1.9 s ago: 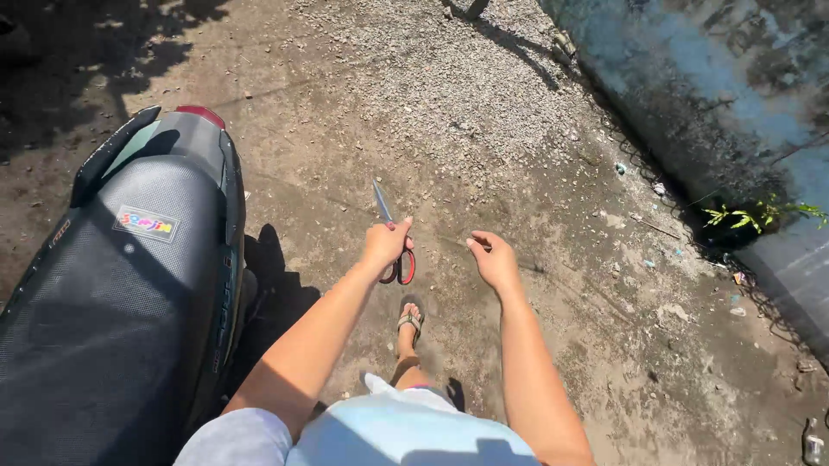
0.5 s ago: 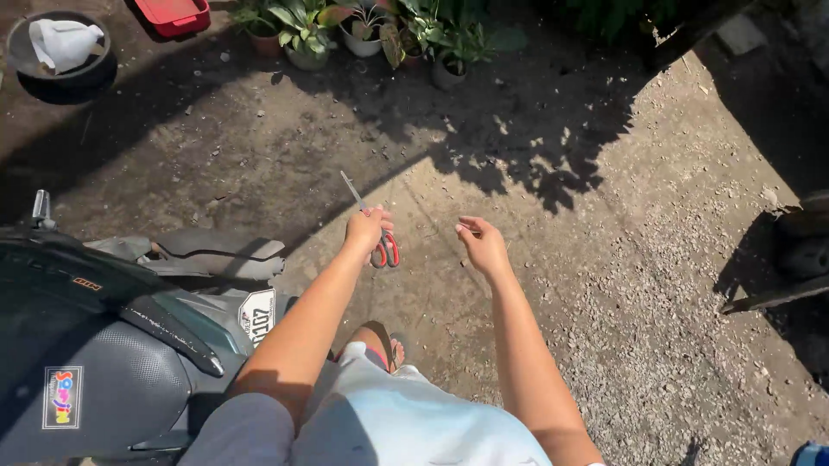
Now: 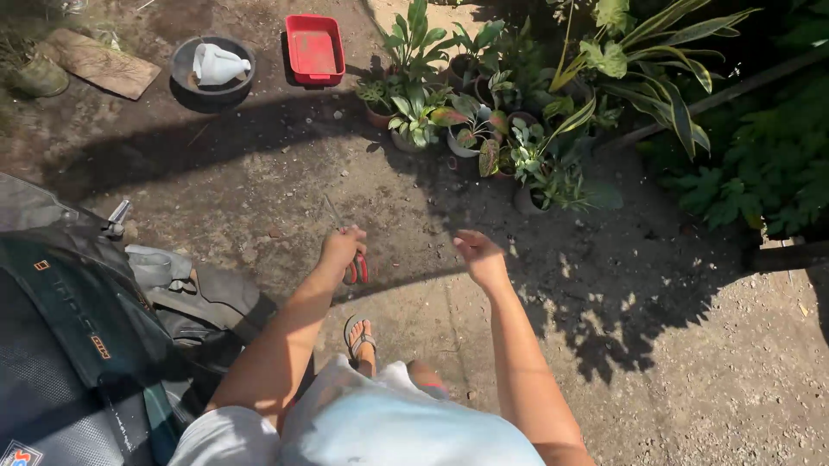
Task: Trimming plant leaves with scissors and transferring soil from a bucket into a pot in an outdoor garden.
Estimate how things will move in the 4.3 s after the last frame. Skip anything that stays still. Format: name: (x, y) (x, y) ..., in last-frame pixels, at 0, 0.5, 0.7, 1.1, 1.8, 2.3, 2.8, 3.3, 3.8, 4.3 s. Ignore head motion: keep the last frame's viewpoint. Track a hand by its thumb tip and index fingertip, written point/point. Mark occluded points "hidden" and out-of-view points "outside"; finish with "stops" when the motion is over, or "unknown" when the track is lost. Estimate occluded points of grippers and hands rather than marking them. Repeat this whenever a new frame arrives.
red-handled scissors: (346, 241) (269, 128) (232, 87) (192, 84) (230, 126) (226, 109) (197, 26) outside outside outside
round dark gray plastic basin: (212, 69) (212, 69) (212, 69) (212, 69) (213, 65) (209, 45) outside outside outside outside
white cut-jug scoop: (218, 65) (218, 65) (218, 65) (218, 65) (213, 62) (234, 47) outside outside outside outside
left hand: (354, 226)/(362, 233) (270, 108)/(285, 118) (231, 65)/(246, 78) (191, 67)/(194, 71) (229, 114)/(227, 124) (228, 98)/(227, 102) (193, 2)/(194, 7) outside outside outside
right hand: (455, 242)/(459, 235) (376, 56)/(377, 53) outside outside (239, 66)/(239, 58) (247, 40)/(252, 38) outside outside outside outside

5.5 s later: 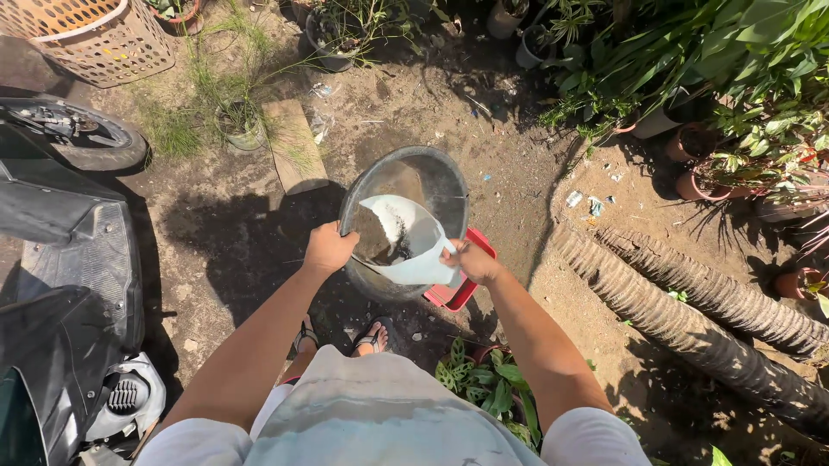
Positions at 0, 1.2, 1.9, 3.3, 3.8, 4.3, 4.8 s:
round dark gray plastic basin: (404, 220) (292, 61) outside outside outside outside outside
white cut-jug scoop: (405, 242) (344, 39) outside outside outside outside outside
left hand: (355, 233)/(348, 239) (245, 74)/(244, 88) outside outside outside outside outside
right hand: (439, 261)/(448, 258) (359, 90)/(363, 86) outside outside outside outside outside

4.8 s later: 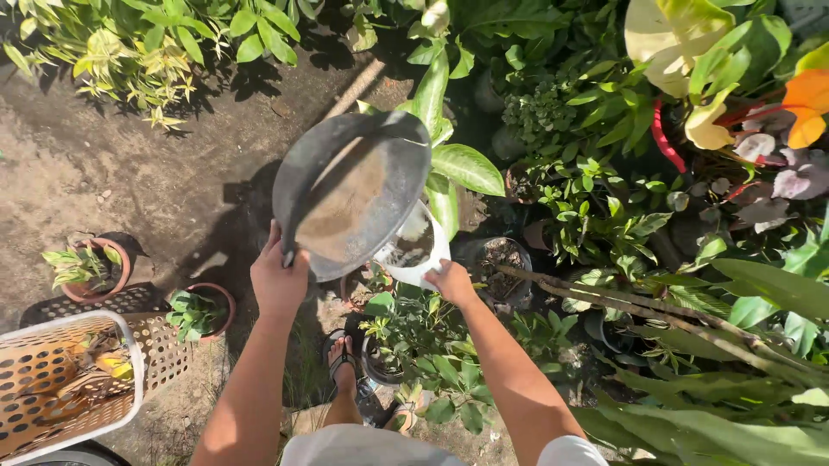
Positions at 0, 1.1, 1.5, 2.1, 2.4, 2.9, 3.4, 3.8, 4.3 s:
red-handled scissors: hidden (526, 363) hidden hidden hidden (247, 302) (255, 300) (264, 293) hidden
round dark gray plastic basin: (351, 194) (630, 328) (549, 278) (313, 244) (268, 222) (238, 217) (250, 222) (259, 212) (279, 227)
white cut-jug scoop: (414, 249) (480, 322) (494, 311) (447, 273) (412, 239) (400, 214) (406, 207) (406, 207) (410, 223)
left hand: (295, 247)/(293, 251) (544, 363)/(543, 357) (488, 323)/(473, 316) (287, 302)/(289, 307) (248, 272)/(253, 285) (226, 266)/(226, 271) (238, 266)/(241, 273) (244, 258)/(248, 265) (266, 273)/(271, 283)
right hand: (423, 275)/(439, 274) (469, 311)/(465, 320) (487, 333)/(486, 339) (450, 295)/(450, 301) (417, 255)/(419, 267) (407, 203)/(411, 210) (416, 193)/(420, 199) (419, 195)/(419, 201) (427, 215)/(425, 219)

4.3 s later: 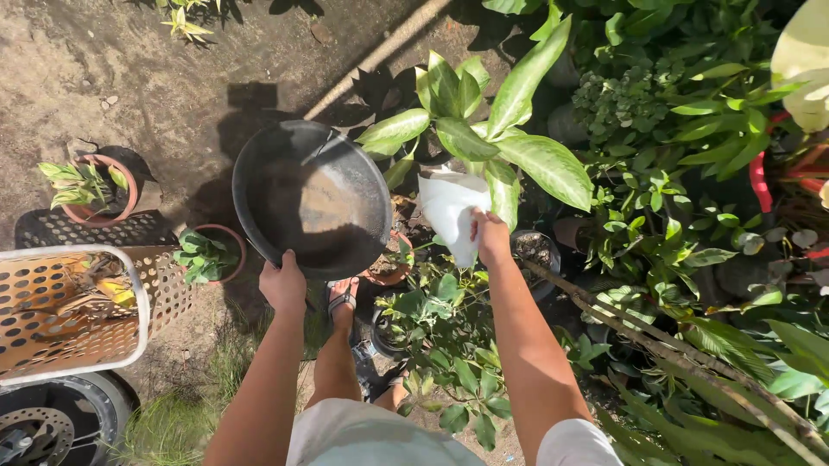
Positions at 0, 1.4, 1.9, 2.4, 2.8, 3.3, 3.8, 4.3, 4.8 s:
round dark gray plastic basin: (311, 201) outside outside outside outside outside stops
white cut-jug scoop: (453, 214) outside outside outside outside outside outside outside outside
left hand: (288, 250)/(292, 261) outside outside outside outside outside outside outside outside
right hand: (475, 210)/(472, 213) outside outside outside outside outside outside outside outside

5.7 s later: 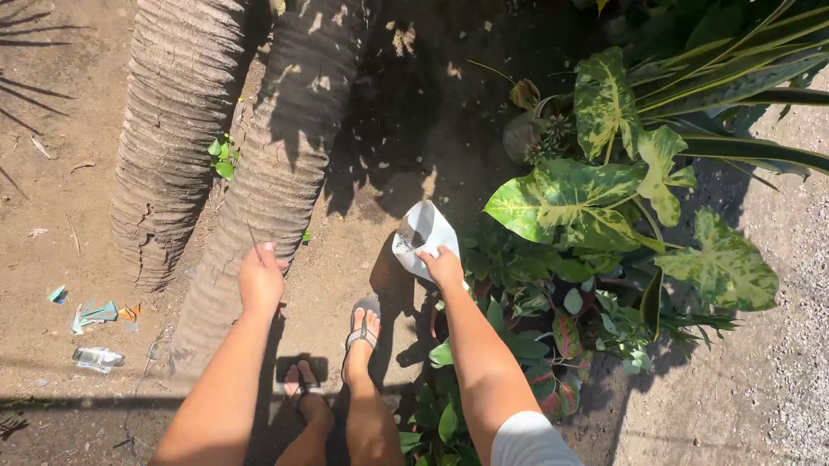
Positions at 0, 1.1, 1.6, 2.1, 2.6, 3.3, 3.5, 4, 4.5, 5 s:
red-handled scissors: (263, 261) (292, 220) (293, 216) (292, 230) (295, 230) (295, 231) (294, 231) (296, 234) stops
white cut-jug scoop: (426, 242) (380, 176) (370, 161) (408, 152) (382, 154) (380, 190) (391, 184) (384, 201) (365, 189) (400, 182)
left hand: (272, 250)/(278, 252) (303, 212)/(282, 194) (301, 216)/(281, 195) (295, 221)/(279, 196) (291, 218)/(278, 194) (291, 218)/(277, 194) (293, 217)/(280, 192) stops
right hand: (417, 253)/(440, 249) (360, 188)/(381, 192) (378, 175)/(391, 188) (390, 168)/(409, 175) (358, 175)/(378, 178) (413, 199)/(406, 213) (426, 199)/(414, 208) (362, 220)/(384, 224) (376, 202)/(387, 214) (408, 194)/(412, 206)

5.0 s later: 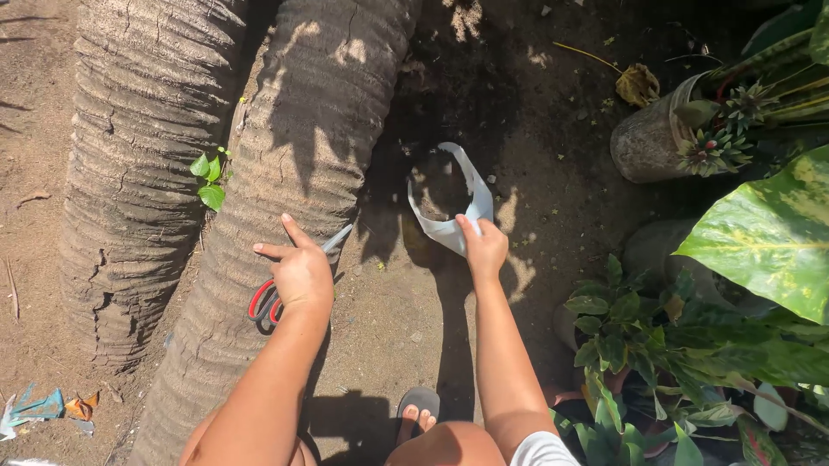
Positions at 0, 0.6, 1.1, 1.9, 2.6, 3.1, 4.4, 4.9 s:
red-handled scissors: (299, 276) (298, 280) (277, 277) hidden hidden hidden hidden hidden
white cut-jug scoop: (449, 199) (402, 187) (424, 195) hidden hidden hidden hidden hidden
right hand: (461, 216)/(466, 236) (411, 199)/(417, 221) (470, 222)/(457, 244) unknown

